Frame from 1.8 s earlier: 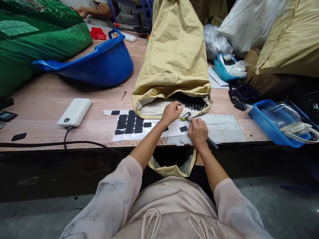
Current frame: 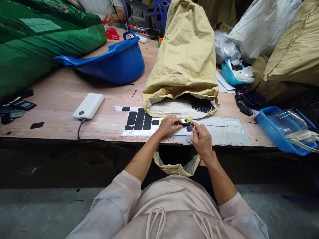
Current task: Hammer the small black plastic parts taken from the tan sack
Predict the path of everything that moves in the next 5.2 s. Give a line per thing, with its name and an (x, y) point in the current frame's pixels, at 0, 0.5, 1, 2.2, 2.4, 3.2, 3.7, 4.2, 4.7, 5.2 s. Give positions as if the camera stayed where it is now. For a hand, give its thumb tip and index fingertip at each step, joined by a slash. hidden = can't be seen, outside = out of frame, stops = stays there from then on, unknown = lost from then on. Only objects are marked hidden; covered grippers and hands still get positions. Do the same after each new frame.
small hammer with yellow-green tip: (192, 124) (197, 119) (197, 120) (196, 120) (196, 121) (197, 120) (199, 122) (192, 127) (194, 123) (198, 120)
left hand: (181, 126)/(181, 125) (179, 127)/(181, 124) (181, 127)/(180, 124) (191, 114)/(190, 116) (192, 106)/(191, 107) (179, 126)/(180, 123) (182, 126)/(183, 124) (183, 126)/(184, 124) (181, 127)/(183, 123) (180, 128)/(183, 123)
right hand: (193, 128)/(190, 123) (200, 122)/(197, 117) (199, 123)/(197, 119) (198, 123)/(197, 120) (197, 124)/(196, 119) (198, 124)/(198, 120) (200, 126)/(197, 119) (195, 130)/(191, 124) (195, 126)/(191, 120) (200, 124)/(198, 120)

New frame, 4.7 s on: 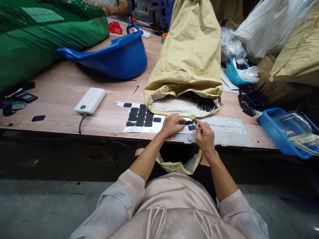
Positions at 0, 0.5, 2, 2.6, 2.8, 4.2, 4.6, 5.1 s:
small black plastic part: hidden hidden hidden (182, 123) (183, 123) (183, 124) (183, 124) (180, 157)
left hand: (183, 125)/(185, 122) (182, 127)/(185, 121) (197, 105)/(196, 105) (181, 125)/(181, 123) (181, 125)/(182, 122) (181, 125)/(182, 122) (182, 126)/(182, 123) (179, 159)/(180, 157)
right hand: (197, 125)/(193, 119) (202, 123)/(200, 119) stops

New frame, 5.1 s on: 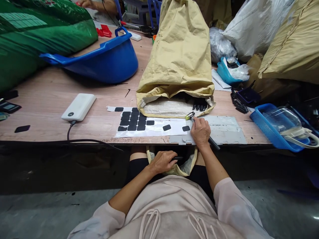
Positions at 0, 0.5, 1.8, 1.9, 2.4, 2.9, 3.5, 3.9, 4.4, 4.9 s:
small hammer with yellow-green tip: (193, 119) (193, 119) (195, 119) (194, 121) (191, 127) (188, 124) (193, 119) stops
small black plastic part: hidden hidden (179, 125) (179, 125) (179, 124) (179, 124) (179, 124) (182, 149) hidden hidden
left hand: (176, 160)/(177, 158) (192, 142)/(192, 143) (179, 126)/(179, 125) (179, 126)/(179, 125) (179, 126)/(180, 125) (179, 126)/(180, 124) (177, 127)/(178, 124) (182, 150)/(182, 148) (188, 135)/(187, 135) (195, 109)/(194, 108)
right hand: (195, 122)/(194, 118) (194, 123)/(193, 118) (197, 123)/(195, 117) (197, 124)/(194, 118) (194, 129)/(189, 123) (190, 127)/(186, 121) (195, 122)/(193, 118) stops

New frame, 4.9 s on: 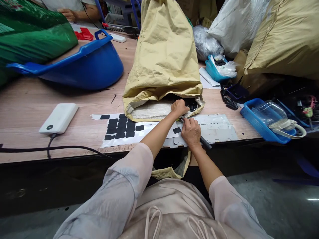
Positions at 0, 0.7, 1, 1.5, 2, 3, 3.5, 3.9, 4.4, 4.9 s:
small hammer with yellow-green tip: (184, 121) (186, 120) (182, 125) (175, 129) (185, 119) (184, 119) (184, 120) (186, 120) (184, 119) (187, 118)
left hand: (187, 110)/(185, 108) (168, 128)/(169, 126) (169, 129)/(170, 126) (169, 128)/(169, 126) (169, 129)/(170, 126) (164, 163)/(164, 163) (188, 107)/(189, 109) (191, 110)/(189, 109) (164, 126)/(164, 124) (171, 127)/(171, 125)
right hand: (185, 124)/(184, 120) (188, 122)/(186, 117) (183, 129)/(180, 122) (177, 131)/(173, 125) (188, 121)/(184, 116) (186, 123)/(183, 117) (185, 124)/(183, 117) (185, 124)/(183, 118) (186, 123)/(183, 117) (189, 122)/(185, 115)

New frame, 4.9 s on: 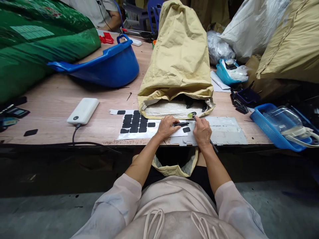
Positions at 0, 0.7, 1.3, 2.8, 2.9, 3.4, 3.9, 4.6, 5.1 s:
small hammer with yellow-green tip: (194, 119) (190, 124) (196, 118) (194, 119) (194, 119) (195, 119) (197, 118) (185, 127) (197, 119)
small black plastic part: hidden hidden hidden hidden hidden (178, 118) (181, 124) (178, 125) (181, 124)
left hand: (179, 126)/(179, 124) (180, 126)/(180, 124) (179, 127)/(180, 123) (187, 107)/(186, 107) (189, 106)/(187, 105) (176, 122)/(176, 119) (179, 127)/(178, 125) stops
right hand: (196, 122)/(193, 116) (191, 128)/(188, 121) (198, 121)/(195, 116) (196, 123)/(194, 117) (196, 123)/(194, 117) (195, 123)/(194, 117) (198, 122)/(195, 115) (187, 130)/(183, 124) (199, 122)/(196, 116)

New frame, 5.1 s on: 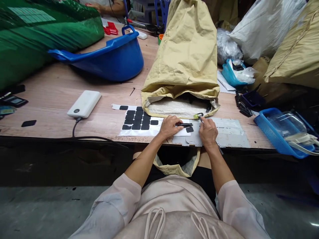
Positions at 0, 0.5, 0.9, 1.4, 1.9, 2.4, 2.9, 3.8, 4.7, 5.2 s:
small hammer with yellow-green tip: (201, 119) (200, 119) (200, 120) (199, 120) (199, 119) (199, 120) (194, 127) (197, 124) stops
small black plastic part: (184, 124) (185, 125) (179, 156) hidden hidden hidden hidden hidden hidden hidden
small black plastic part: hidden hidden hidden hidden (189, 102) (183, 125) (184, 125) (184, 126) (190, 147) hidden
left hand: (181, 126)/(182, 125) (182, 126)/(183, 125) (175, 158)/(177, 157) (192, 108)/(191, 108) (189, 105)/(187, 104) (181, 127)/(181, 124) (182, 127)/(183, 125) (180, 130)/(183, 124) (187, 148)/(190, 146) (188, 156)/(190, 154)
right hand: (203, 123)/(200, 117) (201, 124)/(200, 118) (201, 124)/(199, 118) (200, 124)/(199, 118) (200, 124)/(199, 118) (202, 123)/(199, 118) (196, 130)/(192, 123) (198, 127)/(196, 120) (197, 128)/(196, 122) (196, 129)/(196, 122)

